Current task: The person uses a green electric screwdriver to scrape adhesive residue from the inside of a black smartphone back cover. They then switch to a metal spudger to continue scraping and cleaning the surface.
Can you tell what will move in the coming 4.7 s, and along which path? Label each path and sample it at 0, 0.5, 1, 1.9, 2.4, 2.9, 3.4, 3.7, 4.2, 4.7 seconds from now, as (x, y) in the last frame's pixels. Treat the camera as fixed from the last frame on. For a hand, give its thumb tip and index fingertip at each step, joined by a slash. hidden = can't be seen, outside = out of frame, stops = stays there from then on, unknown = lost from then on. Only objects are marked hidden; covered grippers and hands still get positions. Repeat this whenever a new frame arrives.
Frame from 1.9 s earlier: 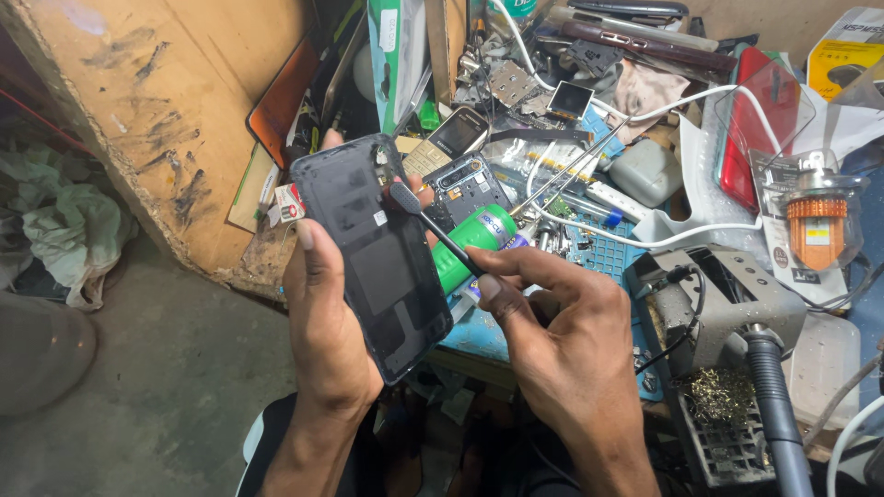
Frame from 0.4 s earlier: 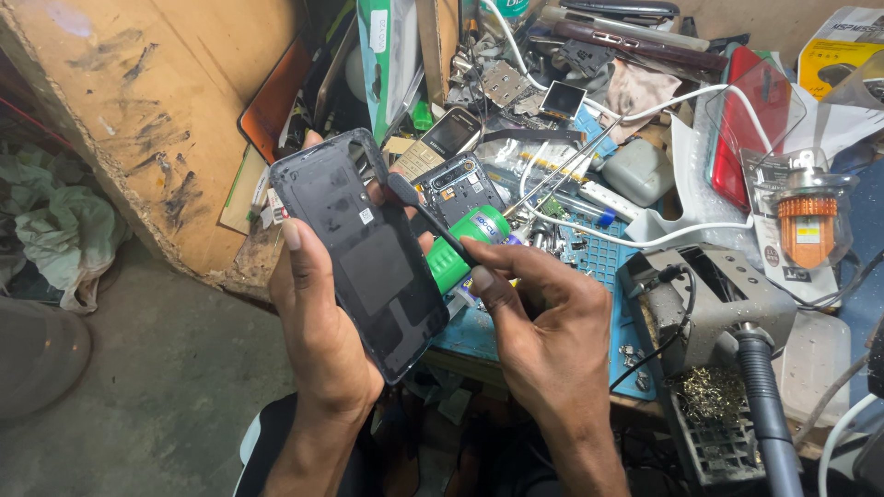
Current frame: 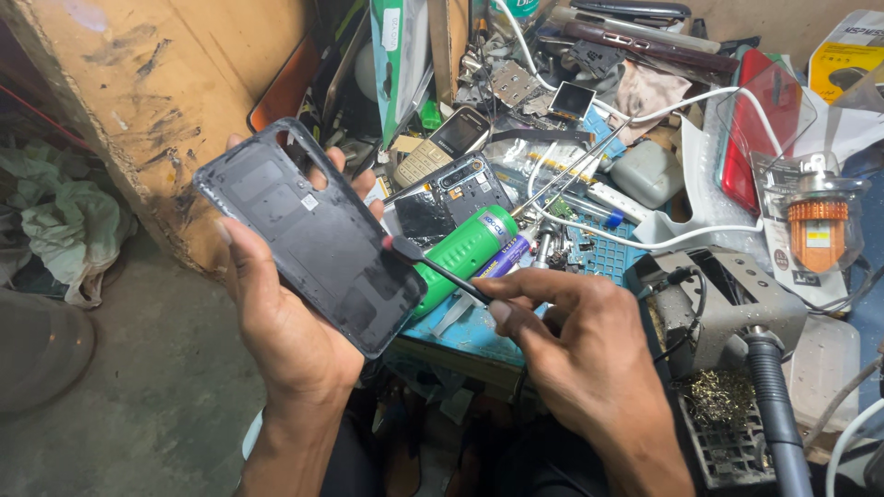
black smartphone back cover: (312, 237) (306, 234) (315, 235) (336, 235) (313, 234) (316, 232) (304, 228) (276, 224) (265, 222) (275, 223)
black toothbrush with red bristles: (445, 273) (440, 269) (444, 267) (443, 258) (478, 236) (437, 258) (444, 266) (447, 284) (419, 333) (442, 283)
left hand: (208, 218)/(249, 145) (202, 220)/(257, 147) (216, 216)/(284, 152) (243, 222)/(320, 172) (205, 216)/(276, 148) (214, 220)/(283, 153) (205, 228)/(279, 157) (167, 234)/(237, 147) (155, 242)/(236, 160) (161, 235)/(225, 148)
right hand: (504, 316)/(486, 288) (486, 302)/(475, 278) (480, 291)/(471, 264) (489, 295)/(476, 263) (508, 275)/(506, 243) (485, 294)/(477, 264) (497, 306)/(480, 272) (499, 322)/(480, 286) (490, 354)/(458, 331) (501, 317)/(478, 292)

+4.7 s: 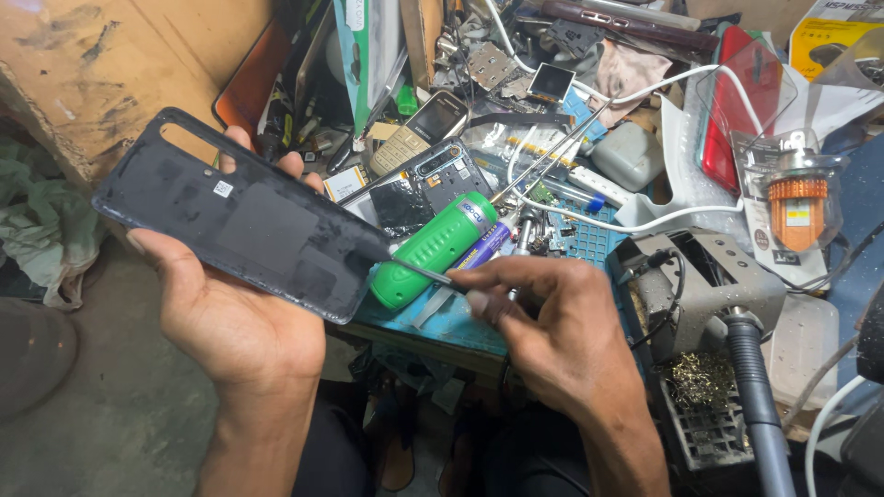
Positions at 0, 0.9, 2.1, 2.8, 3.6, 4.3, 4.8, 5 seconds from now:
black smartphone back cover: (245, 217) (309, 225) (386, 269) (403, 278) (415, 286) (367, 262) (379, 268) (406, 279)
black toothbrush with red bristles: (423, 273) (389, 304) (386, 257) (404, 255) (426, 233) (391, 293) (389, 258) (404, 228)
left hand: (119, 232)/(187, 139) (200, 213)/(235, 119) (248, 241)/(362, 139) (292, 233)/(379, 154) (306, 235)/(394, 157) (251, 214)/(338, 133) (253, 223)/(366, 147) (288, 234)/(415, 171)
right hand: (483, 306)/(460, 282) (442, 327)/(420, 303) (436, 307)/(423, 274) (457, 296)/(439, 265) (473, 283)/(462, 252) (452, 323)/(433, 302) (443, 296)/(430, 267) (451, 281)/(441, 243)

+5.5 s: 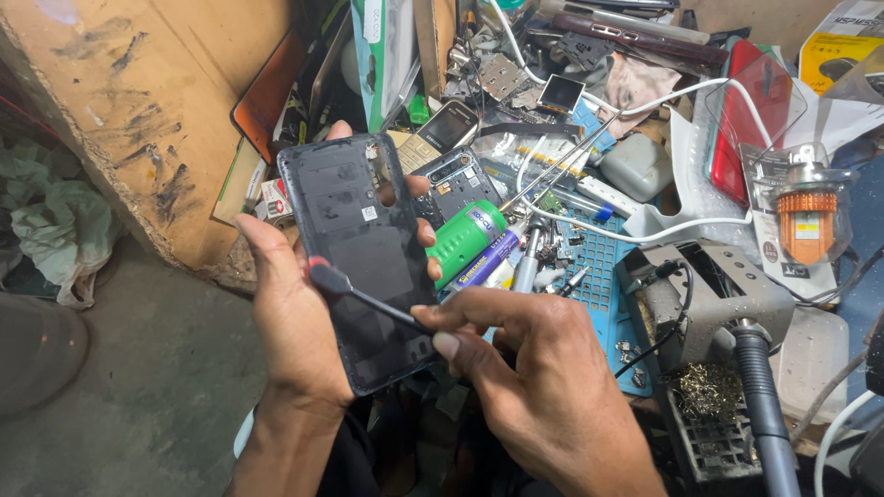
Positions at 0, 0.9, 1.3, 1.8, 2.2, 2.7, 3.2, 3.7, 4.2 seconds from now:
black smartphone back cover: (363, 261) (430, 287) (381, 270) (400, 273) (426, 284) (373, 264) (313, 243) (324, 243) (315, 238)
black toothbrush with red bristles: (384, 308) (435, 221) (396, 306) (407, 263) (433, 219) (385, 277) (384, 369) (372, 340) (391, 312)
left hand: (226, 217)/(338, 135) (314, 219)/(453, 185) (245, 209)/(373, 140) (269, 215)/(408, 165) (306, 227)/(451, 192) (243, 216)/(363, 142) (190, 203)/(277, 122) (210, 196)/(290, 124) (199, 195)/(275, 121)
right hand: (447, 339)/(430, 315) (478, 272)/(471, 238) (457, 336)/(440, 316) (463, 299)/(445, 270) (469, 267)/(461, 232) (451, 320)/(437, 297) (449, 383)/(421, 364) (445, 355)/(418, 339) (462, 332)/(431, 306)

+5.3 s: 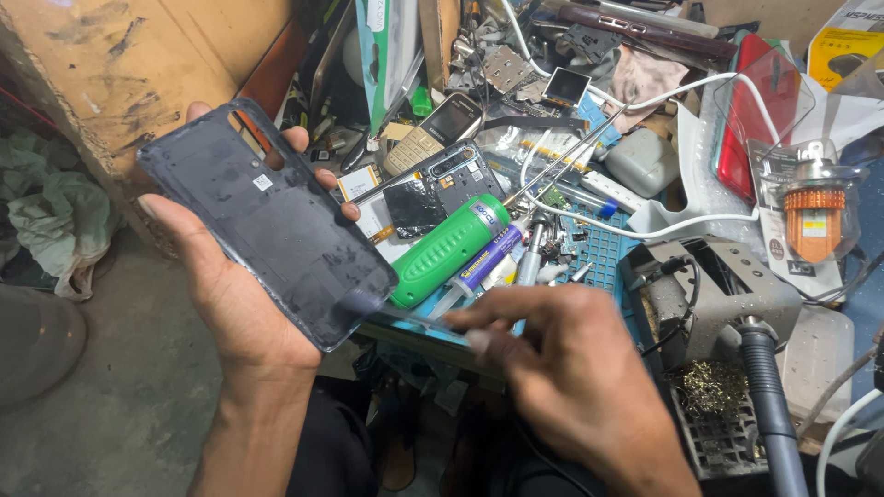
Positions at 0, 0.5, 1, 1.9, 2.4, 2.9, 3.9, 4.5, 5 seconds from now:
black smartphone back cover: (268, 224) (269, 227) (264, 227) (316, 233) (336, 244) (352, 253) (417, 287) (427, 290) (450, 272)
black toothbrush with red bristles: (412, 319) (419, 332) (395, 350) (444, 267) (445, 258) (451, 255) (428, 225) (474, 204) (517, 210)
left hand: (125, 195)/(214, 117) (125, 198)/(211, 120) (118, 201)/(207, 121) (211, 196)/(272, 119) (234, 193)/(301, 133) (250, 199)/(330, 156) (328, 220)/(428, 202) (347, 212)/(442, 192) (319, 210)/(419, 187)
right hand: (469, 337)/(442, 314) (485, 348)/(465, 330) (455, 363)/(431, 350) (496, 300)/(484, 276) (498, 296)/(489, 271) (499, 289)/(493, 272) (468, 274)/(456, 239) (506, 260)/(503, 228) (482, 265)/(490, 238)

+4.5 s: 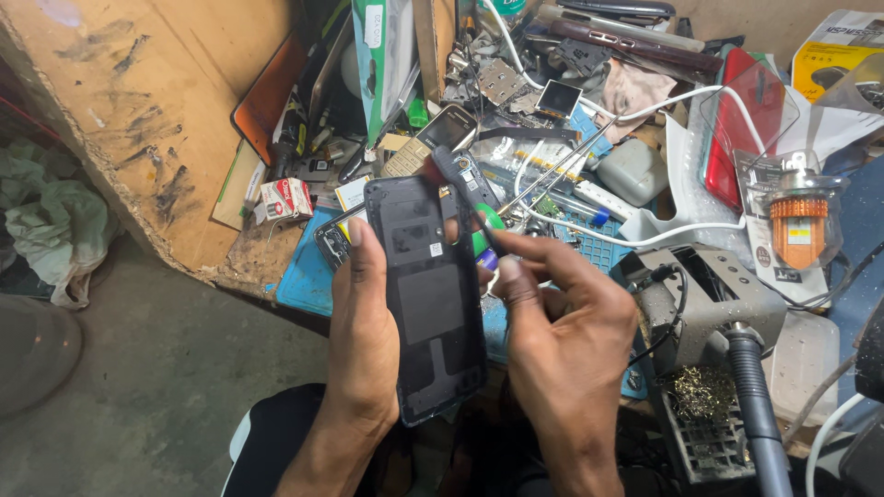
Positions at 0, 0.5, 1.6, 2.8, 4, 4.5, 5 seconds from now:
black smartphone back cover: (427, 295) (450, 278) (429, 338) (470, 279) (414, 352) (424, 350) (436, 365)
black toothbrush with red bristles: (472, 211) (515, 218) (443, 259) (517, 222) (400, 266) (389, 269) (387, 281)
left hand: (349, 219)/(441, 200) (322, 217)/(419, 195) (278, 202)/(344, 138) (241, 189)/(359, 142) (308, 213)/(401, 150) (314, 245)/(384, 146) (356, 235)/(361, 150)
right hand: (504, 266)/(501, 235) (481, 271)/(489, 244) (471, 304)/(467, 271) (525, 264)/(536, 229) (438, 317)/(415, 298) (429, 327)/(393, 310) (432, 335)/(402, 325)

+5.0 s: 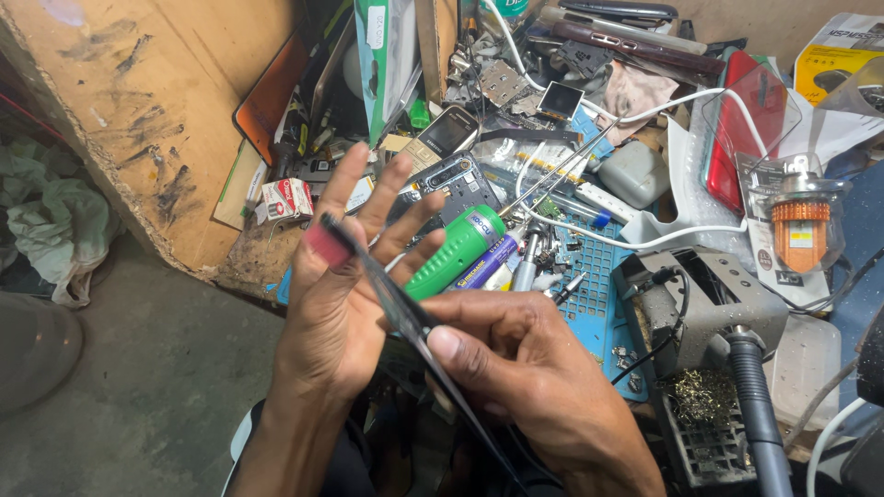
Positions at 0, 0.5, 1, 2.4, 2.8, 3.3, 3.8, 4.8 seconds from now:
black smartphone back cover: (435, 366) (466, 275) (388, 244) (340, 216) (343, 213) (378, 224) (401, 232) (364, 241)
black toothbrush with red bristles: (387, 282) (512, 221) (502, 214) (392, 319) (382, 293) (473, 228) (483, 207) (398, 245)
left hand: (355, 236)/(361, 150) (398, 232)/(347, 166) (380, 227)/(407, 214) (231, 210)/(341, 167) (252, 198)/(368, 174) (256, 206)/(414, 186) (340, 217)/(385, 200) (256, 220)/(394, 162)
right hand: (431, 335)/(401, 326) (501, 260)/(496, 241) (497, 260)/(481, 237) (459, 366)/(439, 338) (426, 340)/(410, 307) (482, 270)/(481, 230) (471, 264)/(468, 249) (448, 290)/(442, 271)

